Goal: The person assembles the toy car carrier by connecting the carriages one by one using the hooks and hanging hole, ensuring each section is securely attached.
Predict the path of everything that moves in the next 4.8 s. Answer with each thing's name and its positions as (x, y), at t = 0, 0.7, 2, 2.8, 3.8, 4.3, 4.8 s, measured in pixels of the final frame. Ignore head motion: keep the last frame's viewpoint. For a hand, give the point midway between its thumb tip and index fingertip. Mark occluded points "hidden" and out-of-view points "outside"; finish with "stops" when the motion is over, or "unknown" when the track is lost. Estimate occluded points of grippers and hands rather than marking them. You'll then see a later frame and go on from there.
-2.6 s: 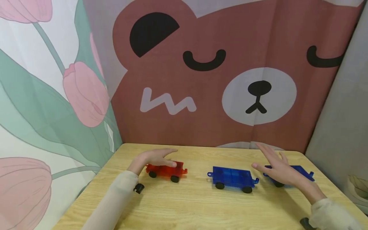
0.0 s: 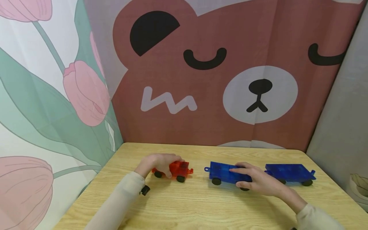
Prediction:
blue toy carriage: (231, 174) (228, 178) (227, 178) (221, 176) stops
right hand: (234, 179) (232, 183) (231, 182) (226, 179) stops

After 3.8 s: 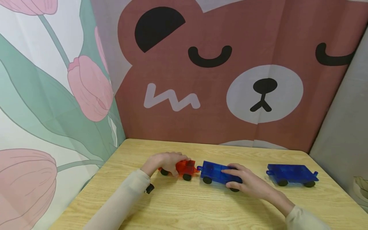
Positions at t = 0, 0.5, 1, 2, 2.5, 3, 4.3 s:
right hand: (226, 178) (226, 178) (225, 178) (229, 177) (232, 174) (234, 173) (258, 171)

